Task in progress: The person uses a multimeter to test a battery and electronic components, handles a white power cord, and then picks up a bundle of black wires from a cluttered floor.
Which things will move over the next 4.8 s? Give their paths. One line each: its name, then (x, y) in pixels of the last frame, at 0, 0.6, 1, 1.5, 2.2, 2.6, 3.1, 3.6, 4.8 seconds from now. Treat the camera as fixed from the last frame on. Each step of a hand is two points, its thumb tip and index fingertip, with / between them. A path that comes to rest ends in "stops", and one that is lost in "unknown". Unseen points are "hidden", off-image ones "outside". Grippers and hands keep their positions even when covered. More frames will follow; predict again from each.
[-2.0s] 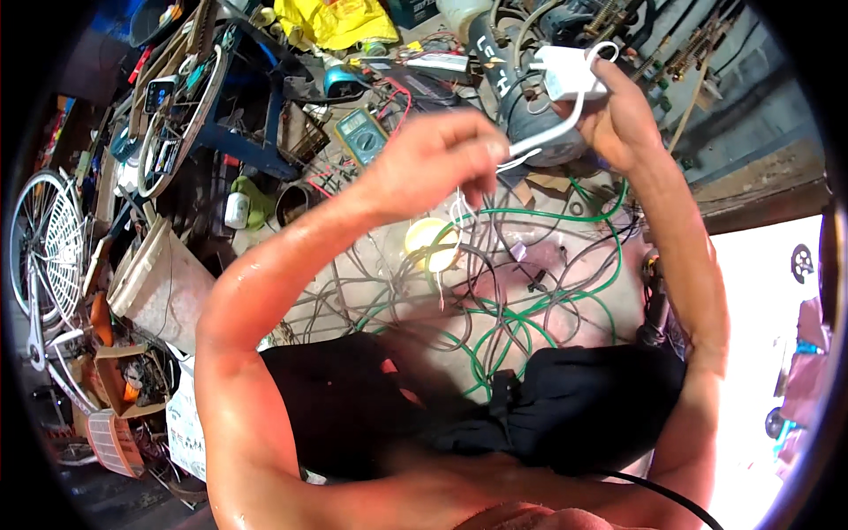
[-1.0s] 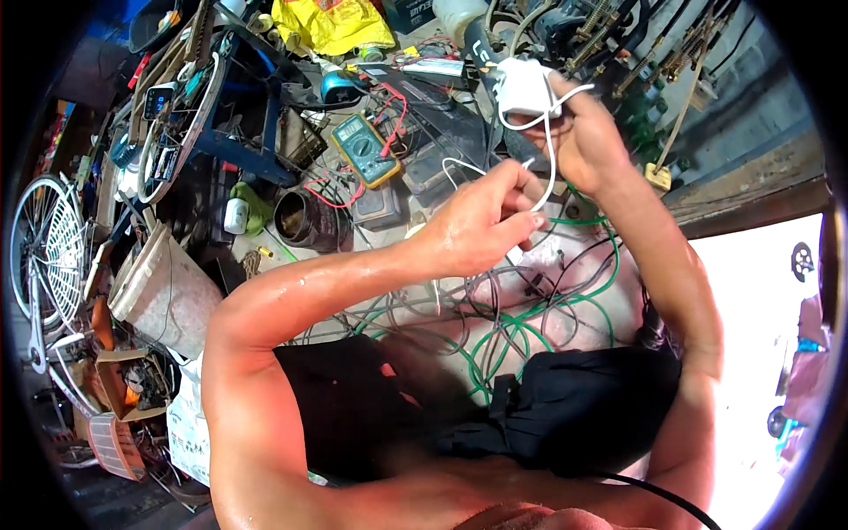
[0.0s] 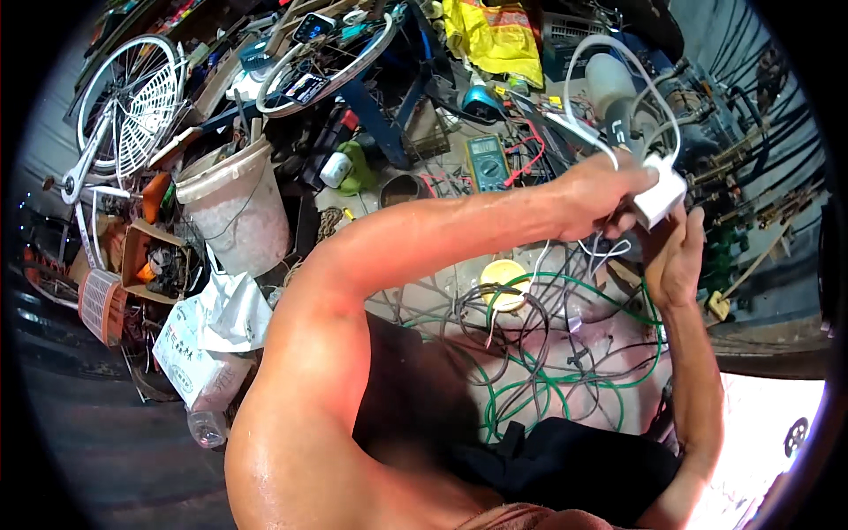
white power adapter with cord: (656, 192) (545, 155) (621, 111) (615, 245) (597, 156) (597, 277) (617, 219) (607, 226) (422, 150)
left hand: (655, 177)/(651, 195) (547, 147)/(541, 137) (614, 105)/(605, 112) (615, 237)/(619, 226) (598, 155)/(587, 157) (589, 267)/(604, 260) (591, 248)/(602, 221) (599, 227)/(586, 186) (415, 139)/(430, 137)
right hand: (699, 203)/(645, 177) (670, 203)/(665, 204) (625, 221)/(613, 226) (628, 217)/(618, 219) (600, 236)/(587, 241) (618, 240)/(610, 239) (629, 201)/(602, 207) (625, 207)/(598, 207) (577, 260)/(570, 270)

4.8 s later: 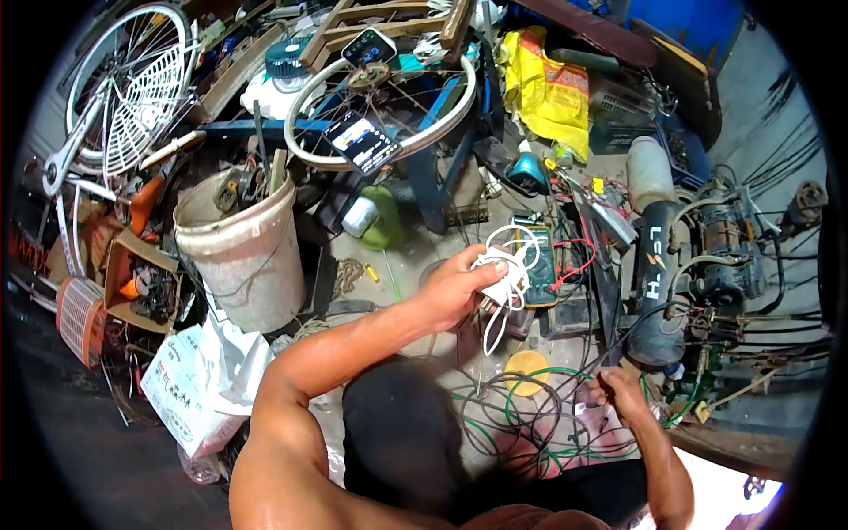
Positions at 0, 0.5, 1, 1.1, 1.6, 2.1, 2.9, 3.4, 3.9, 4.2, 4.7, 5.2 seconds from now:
white power adapter with cord: (505, 276) outside hidden hidden hidden hidden hidden hidden hidden hidden hidden hidden
small metal ring: hidden hidden hidden hidden hidden hidden hidden hidden (581, 432) (581, 432) (578, 428) (612, 405)
left hand: (504, 267)/(511, 255) outside (519, 216)/(528, 215) (530, 232)/(539, 230) (584, 406)/(584, 391) (553, 430)/(563, 414) (542, 460)/(554, 439) (550, 464)/(545, 457) (544, 465)/(539, 458) (557, 448)/(555, 442) (574, 430)/(577, 415) (617, 403)/(615, 394)
right hand: (604, 374)/(595, 378) (602, 398)/(599, 394) (557, 438)/(554, 427) (533, 454)/(531, 446) (532, 484)/(533, 477) (546, 490)/(544, 481) (522, 513)/(520, 508) (524, 521)/(521, 516) (511, 523)/(508, 519) (513, 523)/(512, 518) (517, 521)/(517, 515) (521, 527)/(517, 518)

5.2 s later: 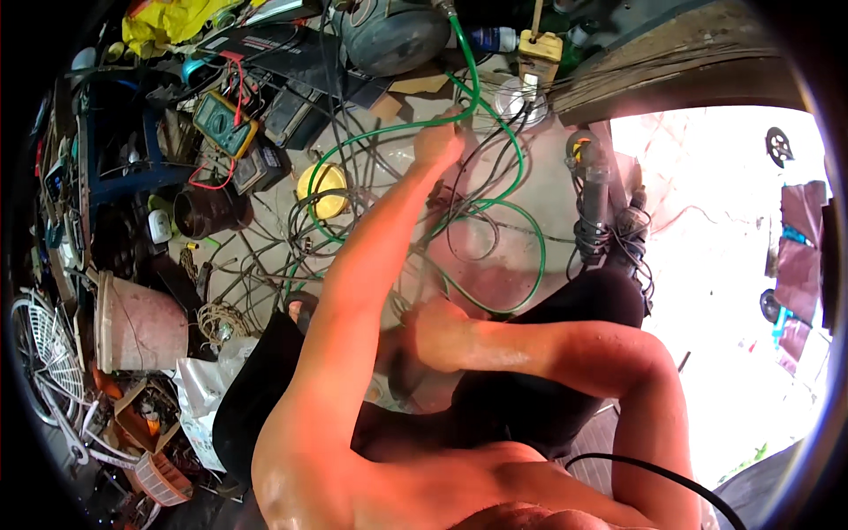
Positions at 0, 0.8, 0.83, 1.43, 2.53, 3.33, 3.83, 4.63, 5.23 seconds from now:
small metal ring: (461, 135) (461, 148) (463, 147) (466, 145) (426, 191) hidden hidden hidden hidden
clear plastic bag: (238, 358) (238, 358) (238, 358) (238, 358) (238, 358) (238, 358) (238, 358) (238, 358) (286, 386)
left hand: (462, 129)/(454, 123) (453, 161)/(453, 150) (452, 161)/(453, 148) (461, 159)/(469, 136) (416, 186)/(412, 186) (340, 425)/(328, 417) (427, 443)/(411, 438) (430, 430)/(407, 426) (341, 353)/(339, 353)
right hand: (436, 354)/(425, 344) (432, 350)/(425, 337) (432, 350)/(425, 337) (434, 349)/(427, 333) (413, 314)/(413, 298) (524, 138)/(523, 125) (528, 151)/(534, 125) (530, 148)/(536, 120) (536, 142)/(538, 120)

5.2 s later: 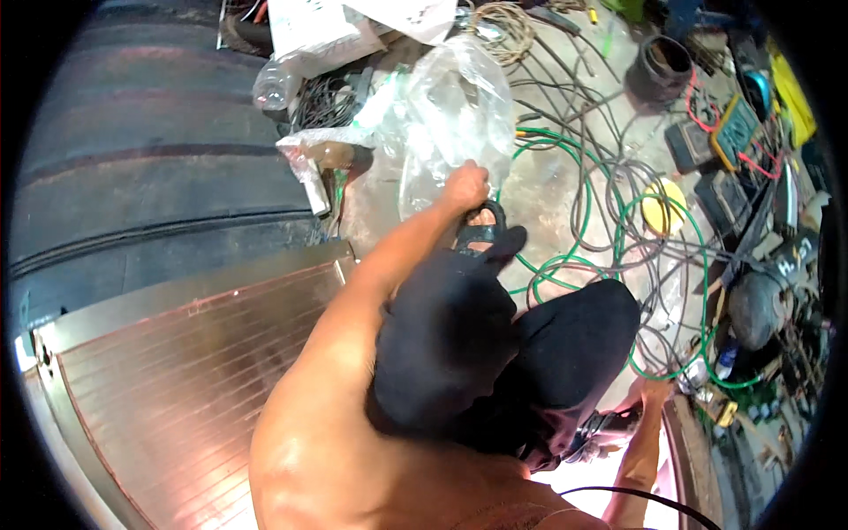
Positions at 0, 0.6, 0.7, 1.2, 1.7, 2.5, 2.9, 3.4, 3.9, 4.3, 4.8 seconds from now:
clear plastic bag: (454, 122) (311, 114) (278, 123) (246, 169) (274, 169) (278, 123) stops
coiled bundle of black wire: (331, 101) (331, 101) (331, 101) (331, 101) (331, 101) (331, 101) (331, 101) (334, 98) (338, 102) (322, 106) (327, 73)
left hand: (486, 186)/(482, 180) (266, 96)/(261, 94) (212, 104)/(207, 101) (221, 224)/(220, 222) (256, 219)/(253, 220) (293, 103)/(290, 95) (339, 89)/(338, 92) (348, 76)/(335, 86) (358, 80)/(347, 76) (347, 79)/(336, 94) (328, 50)/(335, 53)
right hand: (648, 371)/(660, 371) (653, 372)/(660, 371) (654, 372)/(660, 372) (656, 374)/(663, 374) (655, 372)/(663, 373) (653, 359)/(661, 362) (642, 399)/(652, 404) (614, 410)/(615, 406) (607, 396)/(608, 395) (618, 387)/(620, 386) (584, 448)/(585, 442)

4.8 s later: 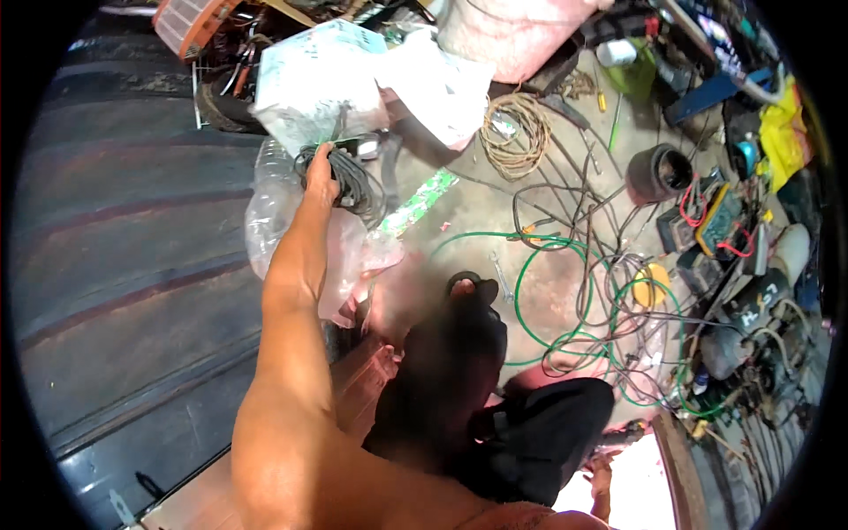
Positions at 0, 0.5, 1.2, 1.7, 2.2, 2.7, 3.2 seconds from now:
coiled bundle of black wire: (339, 179) (186, 147) hidden hidden hidden hidden (135, 402)
left hand: (330, 143)/(338, 146) (211, 132)/(234, 135) unknown
right hand: (594, 460)/(593, 455) (593, 515)/(590, 505) outside outside unknown

